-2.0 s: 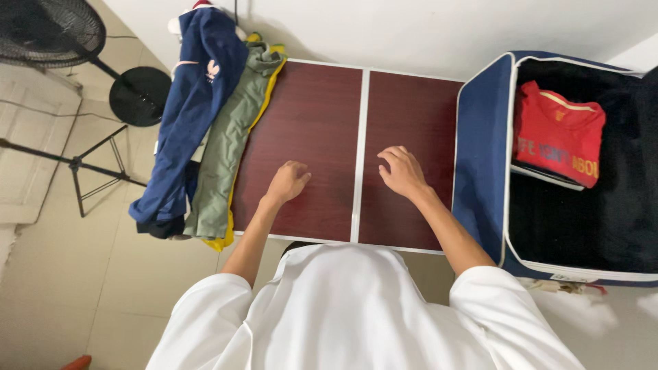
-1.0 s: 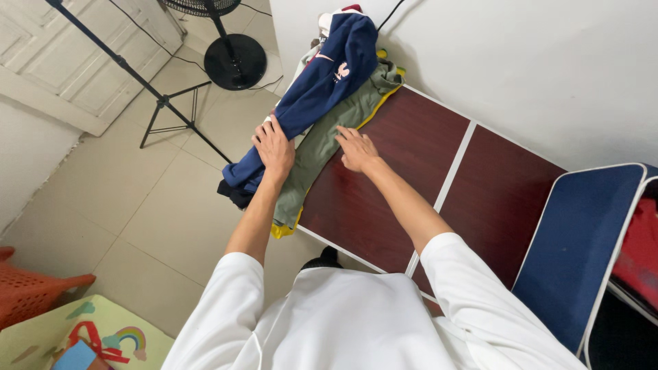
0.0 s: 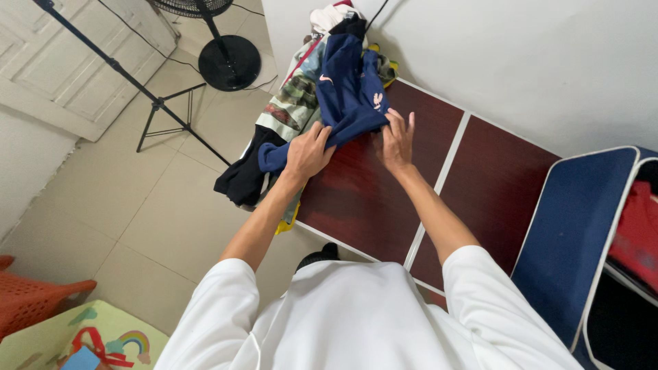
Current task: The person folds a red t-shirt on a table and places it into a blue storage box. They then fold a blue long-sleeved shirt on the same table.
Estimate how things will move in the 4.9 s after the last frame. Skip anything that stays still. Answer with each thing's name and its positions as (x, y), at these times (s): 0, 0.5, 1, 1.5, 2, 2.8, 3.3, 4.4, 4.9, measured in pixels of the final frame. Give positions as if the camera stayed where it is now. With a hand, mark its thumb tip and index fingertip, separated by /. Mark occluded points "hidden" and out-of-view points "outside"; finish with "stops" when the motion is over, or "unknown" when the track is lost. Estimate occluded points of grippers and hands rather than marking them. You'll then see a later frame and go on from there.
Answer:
navy blue jersey shirt: (344, 104) (399, 155) (427, 182) (426, 204) (420, 217) (426, 199) (427, 194) (432, 183) (440, 173)
left hand: (335, 148)/(330, 128) (380, 178)/(391, 153) (394, 176)/(403, 164) (395, 188)/(396, 178) (393, 177)/(390, 170) (380, 192)/(386, 163) (401, 166)/(392, 141) (416, 134)/(414, 111) (383, 194)/(384, 172)
right hand: (377, 135)/(380, 122) (465, 187)/(459, 178) (483, 241)/(484, 234) (494, 243)/(491, 238) (526, 237)/(527, 224) (463, 239)/(481, 229) (476, 232)/(493, 223) (490, 213)/(508, 203) (461, 236)/(472, 228)

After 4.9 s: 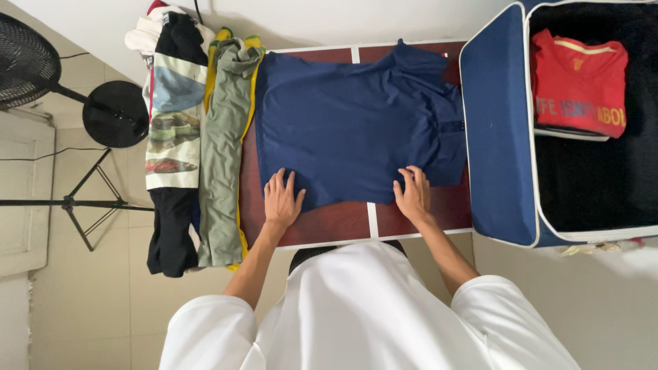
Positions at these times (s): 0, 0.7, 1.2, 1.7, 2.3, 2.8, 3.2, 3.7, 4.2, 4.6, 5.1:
navy blue jersey shirt: (352, 129) (353, 141) (364, 145) (364, 150) (367, 149) (372, 156) (364, 160) (368, 160) (359, 148) (365, 149) (365, 151)
left hand: (303, 191)/(291, 171) (319, 216)/(314, 197) (339, 223)/(329, 208) (388, 216)/(373, 220) (372, 199)/(366, 203) (368, 200)/(362, 200) (366, 224)/(359, 219) (316, 225)/(306, 216) (305, 214)/(294, 202) (312, 217)/(302, 206) (396, 228)/(385, 217)
right hand: (395, 182)/(400, 170) (440, 192)/(458, 188) (448, 190)/(461, 191) (454, 176)/(458, 177) (450, 189)/(468, 163) (461, 185)/(472, 170) (450, 207)/(452, 197) (444, 215)/(457, 193) (423, 197)/(429, 176) (432, 195)/(440, 178) (442, 220)/(462, 209)

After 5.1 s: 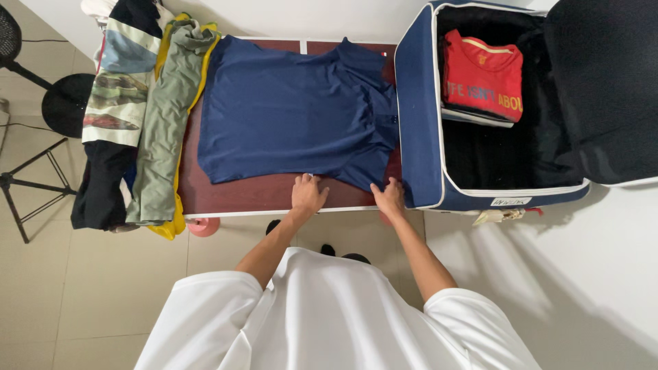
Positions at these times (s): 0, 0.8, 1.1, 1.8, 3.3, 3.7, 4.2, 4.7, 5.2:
navy blue jersey shirt: (300, 115) (293, 120) (295, 116) (295, 121) (305, 137) (304, 141) (307, 147) (306, 139) (305, 128)
left hand: (327, 188)/(319, 179) (328, 175)/(317, 174) (333, 177)/(321, 172) (320, 182)/(310, 183) (242, 208)/(227, 194) (239, 193)/(221, 189) (244, 121)/(229, 108) (247, 77)/(233, 65) (251, 71)/(234, 52)
right hand: (372, 185)/(391, 177) (369, 188)/(367, 195) (376, 186)/(372, 190) (379, 196)/(387, 185) (366, 206)/(373, 183) (368, 191)/(376, 179) (355, 116)/(363, 99) (353, 79)/(366, 73) (354, 71)/(366, 55)

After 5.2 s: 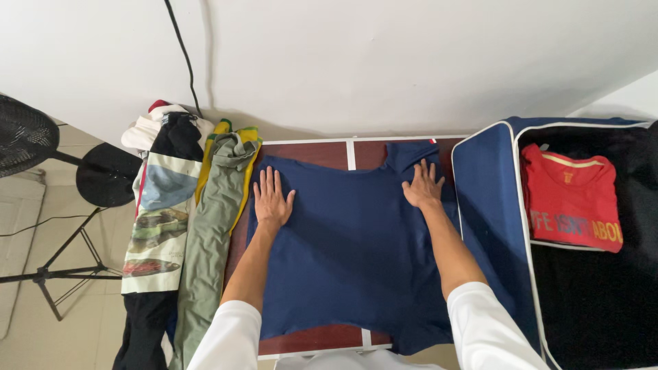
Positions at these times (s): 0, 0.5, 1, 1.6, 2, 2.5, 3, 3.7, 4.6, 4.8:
left hand: (293, 191)/(274, 171) (293, 195)/(274, 175) (293, 195)/(273, 175) (334, 227)/(326, 201) (287, 222)/(273, 197) (322, 243)/(311, 219) (332, 270)/(319, 243) (340, 294)/(330, 268) (272, 324)/(252, 300) (269, 327)/(250, 304)
right hand: (405, 183)/(418, 164) (332, 208)/(340, 186) (390, 206)/(408, 186) (342, 226)/(346, 202) (403, 234)/(411, 210) (371, 249)/(378, 226) (375, 273)/(383, 250) (387, 300)/(396, 275) (413, 310)/(423, 289) (417, 313)/(424, 290)

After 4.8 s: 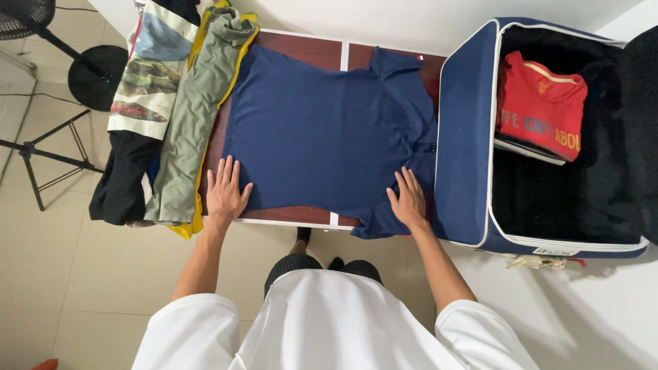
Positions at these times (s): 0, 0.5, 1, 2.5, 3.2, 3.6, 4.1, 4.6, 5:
left hand: (251, 184)/(235, 160) (249, 144)/(237, 131) (279, 92)/(271, 69) (320, 126)/(311, 104) (352, 198)/(349, 183) (362, 228)/(358, 225) (359, 230)/(361, 225) (362, 229)/(360, 226) (359, 226)/(363, 217)
right hand: (389, 190)/(398, 172) (400, 146)/(402, 137) (394, 111)/(403, 93) (394, 149)/(401, 134) (391, 195)/(394, 180) (393, 219)/(393, 214) (387, 243)/(392, 230) (392, 239)/(387, 225) (397, 232)/(397, 222)

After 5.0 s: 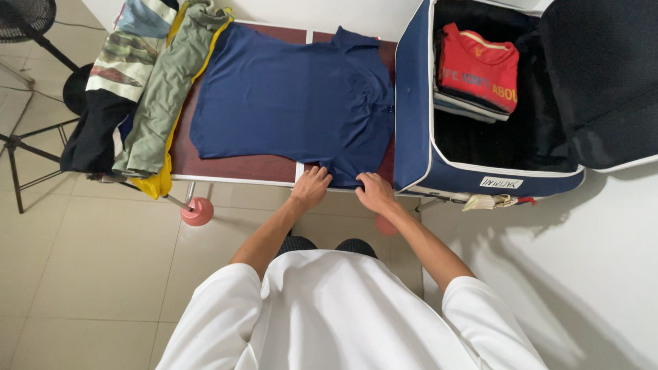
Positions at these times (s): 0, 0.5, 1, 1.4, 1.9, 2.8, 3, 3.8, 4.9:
left hand: (324, 186)/(328, 178) (328, 183)/(330, 177) (332, 157)/(329, 152) (328, 152)/(324, 152) (326, 152)/(317, 145) (327, 169)/(326, 163) (329, 165)/(326, 153) (332, 169)/(324, 146) (334, 164)/(326, 141)
right hand: (359, 188)/(359, 179) (366, 184)/(364, 166) (372, 148)/(375, 146) (368, 142)/(375, 138) (373, 151)/(376, 141) (381, 176)/(379, 168) (368, 171)/(366, 163) (343, 163)/(347, 140) (359, 157)/(368, 139)

